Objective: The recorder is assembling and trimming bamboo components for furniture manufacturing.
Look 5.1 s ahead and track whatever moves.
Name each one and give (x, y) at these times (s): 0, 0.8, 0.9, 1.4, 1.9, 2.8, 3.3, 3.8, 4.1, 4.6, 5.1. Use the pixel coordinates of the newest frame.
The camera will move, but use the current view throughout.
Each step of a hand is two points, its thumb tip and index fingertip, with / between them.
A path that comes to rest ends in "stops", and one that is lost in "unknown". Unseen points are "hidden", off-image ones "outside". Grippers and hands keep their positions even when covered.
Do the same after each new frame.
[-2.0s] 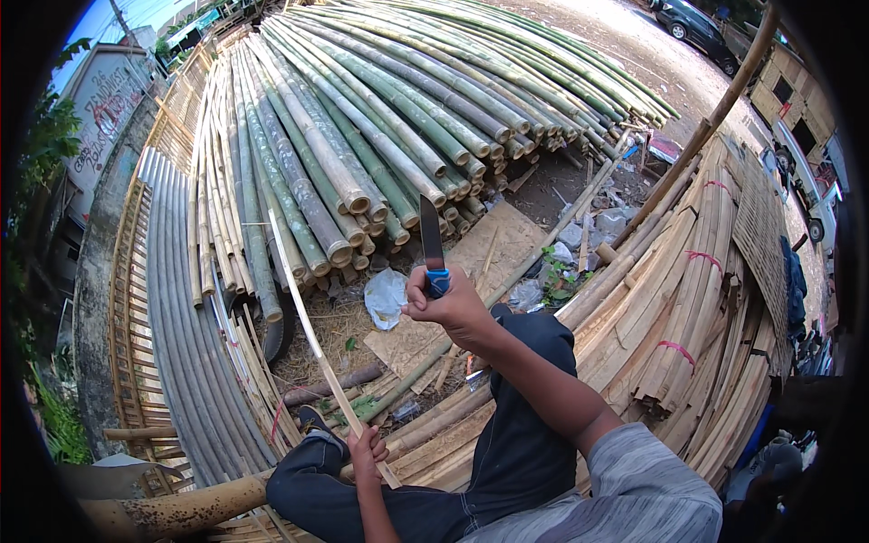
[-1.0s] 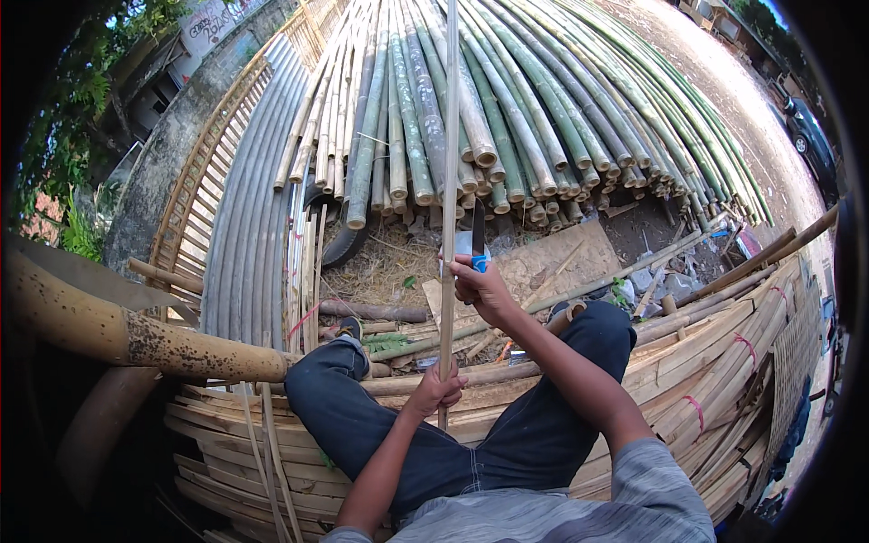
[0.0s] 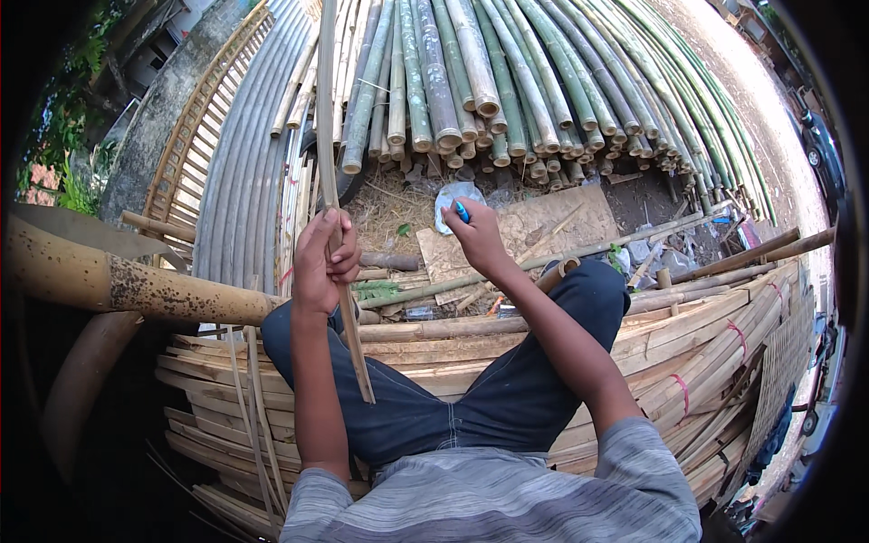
long flat bamboo strip: (330, 190) (388, 259) (401, 250) (389, 251) (398, 262) (410, 272) (414, 266) (404, 260) (438, 265) (434, 263) (413, 271)
blue-handled knife: (456, 205) (398, 245) (415, 212) (371, 302) (379, 325) (394, 337) (393, 329) (385, 319) (462, 176) (464, 182) (404, 251)
left hand: (332, 215)/(346, 229) (410, 358)/(398, 358) (416, 358)/(404, 357) (410, 352)/(398, 354) (416, 358)/(405, 360) (422, 361)/(411, 364) (425, 361)/(415, 362) (418, 364)/(408, 365) (438, 377)/(426, 374) (430, 379)/(420, 379) (427, 367)/(417, 369)
right hand: (442, 211)/(456, 223) (415, 266)/(423, 271) (431, 231)/(438, 239) (403, 297)/(412, 296) (412, 304)/(421, 303) (421, 317)/(430, 316) (426, 314)/(435, 313) (420, 304)/(430, 302) (467, 203)/(474, 211) (467, 210)/(473, 221) (435, 254)/(445, 258)

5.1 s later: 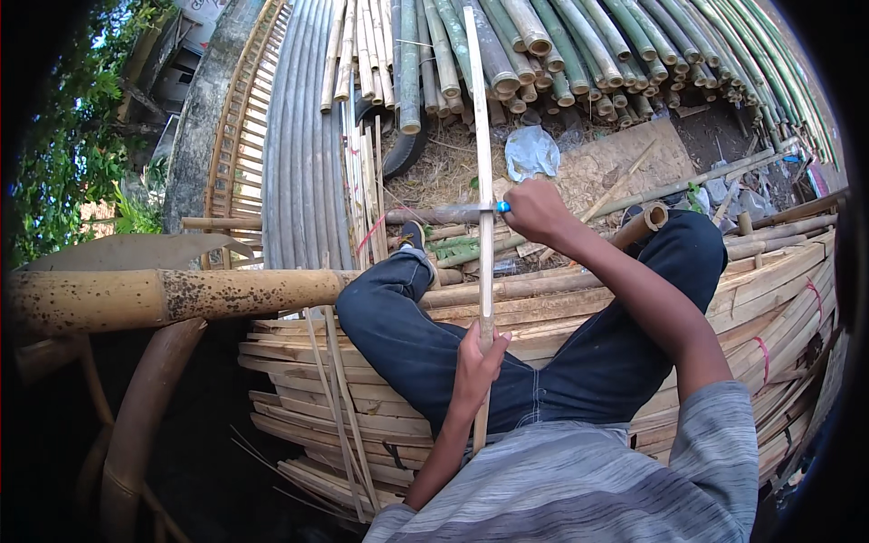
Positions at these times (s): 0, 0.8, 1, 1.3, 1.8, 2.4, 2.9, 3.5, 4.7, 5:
long flat bamboo strip: (486, 231) (434, 223) (468, 220) (464, 219) (476, 214) (501, 240) (511, 240) (442, 221) (388, 85) (349, 67)
blue-handled knife: (475, 209) (453, 290) (482, 183) (459, 274) (467, 230) (527, 122) (529, 100) (510, 157) (491, 162) (501, 141)
left hand: (509, 335)/(498, 337) (477, 327)/(465, 326) (496, 342)/(482, 341) (498, 331)/(484, 335) (500, 333)/(489, 338) (488, 379)/(478, 387) (480, 408)/(469, 417) (431, 271)/(422, 265) (403, 102)/(408, 81) (359, 54)/(375, 42)
right hand: (509, 210)/(520, 212) (484, 280)/(494, 275) (498, 207)/(507, 212) (496, 254)/(507, 254) (498, 226)/(507, 227) (549, 144)/(555, 150) (553, 120)/(560, 129) (501, 171)/(491, 141) (486, 182)/(488, 189) (491, 161)/(495, 164)

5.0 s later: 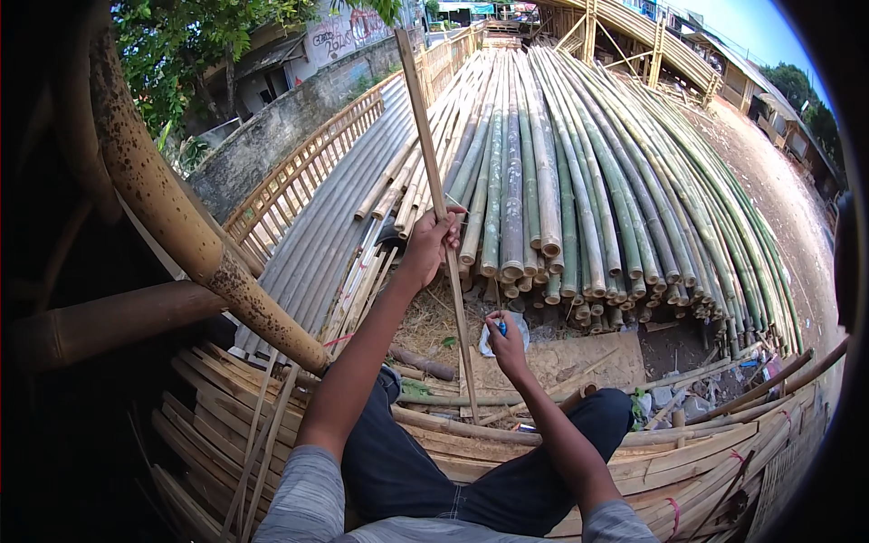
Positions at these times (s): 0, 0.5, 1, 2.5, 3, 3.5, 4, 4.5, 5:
long flat bamboo strip: (441, 217) (448, 205) (442, 219) (448, 238) (456, 232) (459, 224) (455, 238) (473, 246) (482, 247)
blue-handled knife: (498, 310) (503, 297) (499, 306) (468, 296) (467, 254) (478, 333) (471, 267) (491, 245) (498, 233)
left hand: (453, 214)/(463, 211) (456, 136)/(462, 145) (429, 120)/(443, 145) (435, 106)/(441, 149) (438, 104)/(442, 155) (446, 107)/(449, 155) (440, 106)/(451, 151) (463, 108)/(470, 161) (476, 106)/(482, 161)
right hand: (486, 320)/(487, 324) (501, 311)/(500, 325) (513, 312)/(526, 325) (481, 300)/(513, 297) (490, 265)/(522, 277) (491, 334)/(527, 327) (491, 269)/(525, 274) (512, 254)/(540, 272) (522, 241)/(561, 252)

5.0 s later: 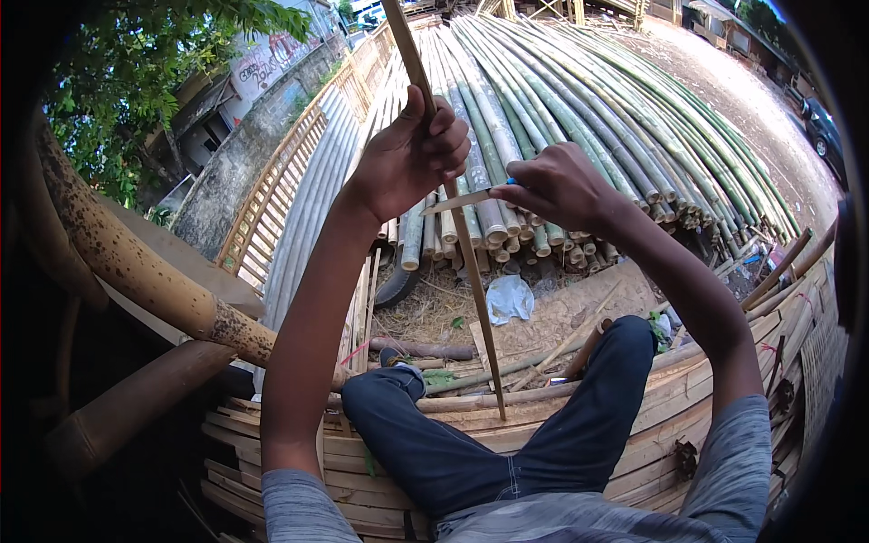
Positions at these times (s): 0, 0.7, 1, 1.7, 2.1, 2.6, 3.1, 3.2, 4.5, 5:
long flat bamboo strip: (458, 214) (453, 228) (449, 227) (461, 235) (465, 233) (463, 219) (459, 225) (452, 225) (455, 239) (452, 235)
blue-handled knife: (470, 198) (456, 263) (497, 352) (464, 238) (506, 363) (507, 358) (502, 261) (495, 250) (480, 302) (487, 304)
left hand: (411, 84)/(432, 133) (398, 86)/(419, 134) (385, 85)/(403, 134) (402, 74)/(415, 128) (400, 76)/(421, 125) (409, 74)/(433, 120) (408, 76)/(432, 121) (396, 82)/(421, 124) (386, 87)/(409, 135) (392, 81)/(408, 134)
right hand: (495, 199)/(536, 199) (482, 264)/(513, 263) (510, 348)/(532, 335) (488, 248)/(520, 249) (522, 355)/(542, 347) (518, 350)/(538, 340) (514, 267)/(533, 277) (512, 244)/(536, 252) (493, 305)/(521, 299) (492, 303)/(524, 295)

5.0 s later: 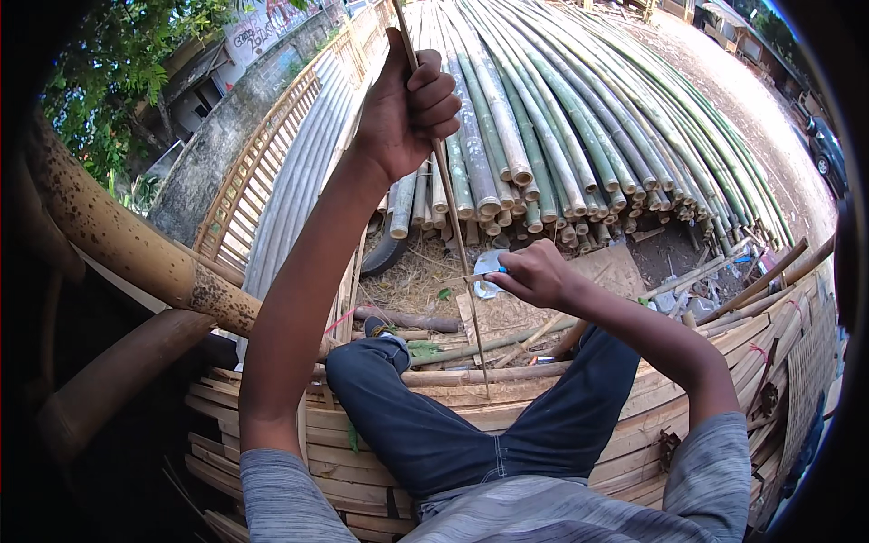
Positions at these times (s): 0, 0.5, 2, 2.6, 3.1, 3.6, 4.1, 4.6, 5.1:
long flat bamboo strip: (449, 198) (480, 200) (436, 189) (448, 194) (441, 205) (438, 218) (431, 230) (439, 221) (438, 228)
blue-handled knife: (479, 277) (473, 183) (480, 323) (482, 299) (470, 256) (463, 286) (467, 336) (475, 262) (471, 275)
left hand: (395, 30)/(408, 86) (439, 15)/(462, 81) (375, 41)/(396, 89) (391, 39)/(411, 81) (379, 47)/(400, 86) (369, 45)/(390, 84) (360, 47)/(366, 90) (372, 37)/(390, 85) (362, 39)/(383, 83)
right hand: (485, 275)/(519, 270) (495, 195)/(529, 210) (495, 319)/(521, 311) (491, 297)/(516, 291) (481, 254)/(510, 253) (470, 285)/(499, 276) (478, 332)/(503, 321) (488, 264)/(517, 266) (477, 280)/(503, 284)

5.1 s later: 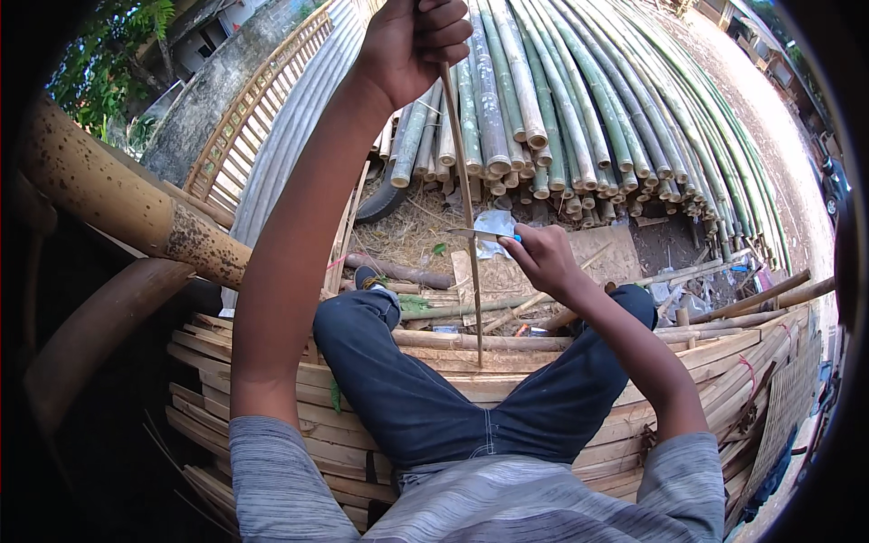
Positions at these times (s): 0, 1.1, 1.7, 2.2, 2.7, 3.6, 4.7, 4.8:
long flat bamboo strip: (463, 179) (475, 166) (477, 161) (460, 152) (468, 140) (477, 133) (490, 102) (472, 90)
blue-handled knife: (486, 236) (478, 287) (477, 283) (501, 186) (488, 173) (481, 291) (501, 151) (485, 176)
left hand: outside/(420, 4) outside/(433, 9) outside/(444, 6) outside/(435, 15) outside/(446, 16) outside/(456, 16) outside outside
right hand: (492, 242)/(519, 250) (491, 287)/(516, 283) (489, 283)/(517, 279) (516, 192)/(538, 211) (508, 177)/(535, 195) (495, 286)/(526, 279) (524, 154)/(563, 159) (510, 179)/(547, 177)

